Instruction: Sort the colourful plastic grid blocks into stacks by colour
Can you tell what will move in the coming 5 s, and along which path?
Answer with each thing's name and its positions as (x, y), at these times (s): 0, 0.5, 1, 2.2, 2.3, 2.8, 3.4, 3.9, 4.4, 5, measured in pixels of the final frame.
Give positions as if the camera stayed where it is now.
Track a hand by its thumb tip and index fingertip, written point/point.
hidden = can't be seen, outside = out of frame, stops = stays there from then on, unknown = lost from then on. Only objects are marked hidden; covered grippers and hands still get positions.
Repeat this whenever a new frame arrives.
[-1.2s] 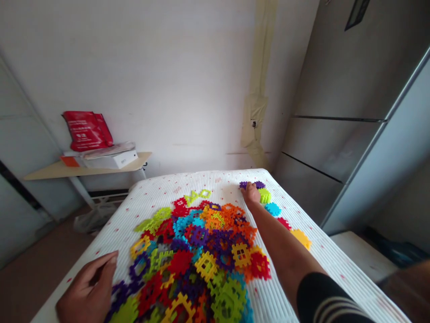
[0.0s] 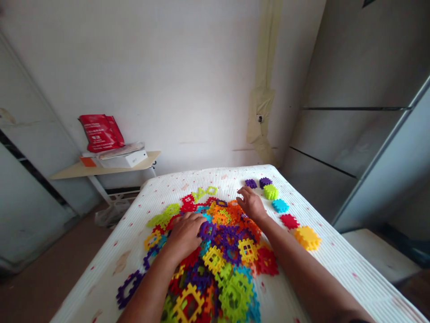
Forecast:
purple window grid block: (207, 231) (205, 215) (205, 215) (207, 211) (207, 210) (213, 199) (248, 181) stops
left hand: (195, 236)/(208, 222) (203, 224)/(201, 209) (203, 223)/(200, 209) (203, 221)/(202, 209) (203, 221)/(202, 209) (204, 221)/(201, 207) (205, 226)/(204, 218) stops
right hand: (239, 197)/(236, 194) (222, 207)/(221, 208) (213, 214)/(212, 210) (206, 222)/(209, 206) (207, 220)/(209, 206) (214, 207)/(216, 194) (246, 184)/(250, 182) (246, 184)/(252, 182) (245, 186)/(252, 182) (239, 189)/(241, 180)

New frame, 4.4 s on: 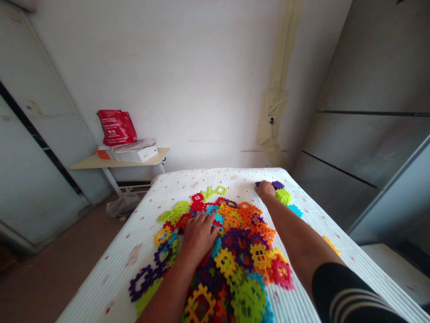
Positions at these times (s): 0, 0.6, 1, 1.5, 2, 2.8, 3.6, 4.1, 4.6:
pile of colourful grid blocks: (216, 254) (216, 254) (216, 254) (216, 254) (216, 254) (216, 254) (216, 254) (216, 254) (214, 262)
left hand: (217, 227)/(216, 219) (217, 227)/(216, 218) (211, 219)/(214, 212) (185, 205)/(191, 204) (165, 205)/(171, 203) (159, 228)/(164, 223) (156, 233)/(156, 226) (157, 303)/(155, 265) outside/(194, 309)
right hand: (256, 188)/(263, 185) (251, 191)/(252, 182) (257, 230)/(253, 226) (262, 223)/(260, 223) (263, 222)/(260, 223) (262, 221)/(261, 222) (263, 222)/(261, 222) (269, 220)/(265, 220) outside/(246, 280)

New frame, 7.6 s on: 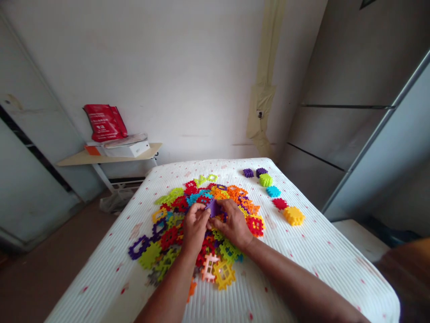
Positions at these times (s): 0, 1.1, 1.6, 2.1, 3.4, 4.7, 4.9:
solid purple square block: (214, 208) hidden (260, 170) stops
left hand: (211, 209)/(206, 209) (214, 210)/(211, 208) (214, 209)/(210, 209) (214, 210)/(210, 208) (176, 202)/(177, 198) (197, 216)/(202, 204) (186, 209)/(191, 202)

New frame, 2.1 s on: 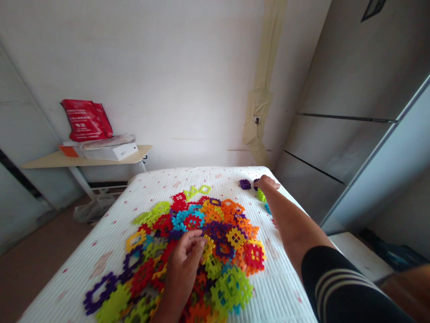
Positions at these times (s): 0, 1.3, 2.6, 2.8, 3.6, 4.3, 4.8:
solid red square block: (169, 282) (169, 282) (169, 282) (169, 282) (169, 282) (169, 282) (169, 261)
pile of colourful grid blocks: (187, 253) (187, 253) (187, 253) (187, 253) (192, 263) (193, 258) (193, 257)
left hand: (205, 240)/(201, 234) (154, 234)/(157, 226) (183, 247)/(190, 229) (169, 239)/(176, 226) (177, 253)/(180, 244) (173, 253)/(179, 246) (168, 239)/(170, 229)
right hand: (255, 185)/(262, 180) (239, 226)/(236, 223) (242, 227)/(239, 226) (242, 226)/(239, 225) (216, 244)/(211, 219) (217, 206)/(215, 196) (249, 241)/(244, 235)

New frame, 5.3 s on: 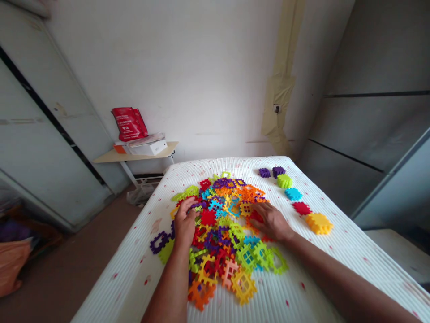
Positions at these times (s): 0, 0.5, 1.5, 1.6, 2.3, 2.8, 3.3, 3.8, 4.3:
solid red square block: (208, 217) (208, 217) (208, 217) (208, 217) (212, 221) (214, 216) (216, 212) (228, 210) (234, 207)
left hand: (195, 207)/(194, 199) (192, 204)/(188, 196) (173, 209)/(175, 201) (172, 210)/(175, 203) (211, 222)/(212, 213) (207, 216)/(205, 216) (212, 214)/(209, 217) (218, 218)/(224, 221) (213, 213)/(217, 213)
right hand: (252, 219)/(249, 208) (251, 201)/(249, 194) (255, 202)/(251, 200) (255, 202)/(251, 200) (255, 203)/(251, 203) (254, 202)/(251, 203) (249, 203)/(245, 204) (228, 219)/(233, 213) (236, 218)/(234, 203)

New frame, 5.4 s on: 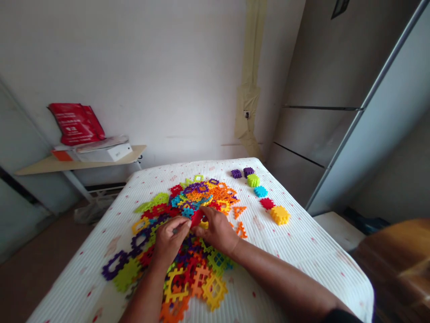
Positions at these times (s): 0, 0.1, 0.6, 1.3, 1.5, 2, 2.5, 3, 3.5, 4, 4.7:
solid red square block: (197, 218) (196, 217) (193, 217) (220, 203) (256, 191) (267, 201) stops
small purple frame block: hidden hidden hidden (232, 193) (232, 193) (232, 193) (232, 193) (232, 193) (232, 193) (232, 195) (219, 194)
right hand: (194, 230)/(196, 211) (194, 231)/(196, 207) (194, 228)/(194, 207) (220, 211)/(221, 200) (256, 197)/(256, 190) (268, 205)/(268, 199) (265, 207)/(268, 198) (265, 206)/(267, 198) (240, 198)/(239, 197) (232, 198)/(237, 197) (224, 195)/(224, 194)

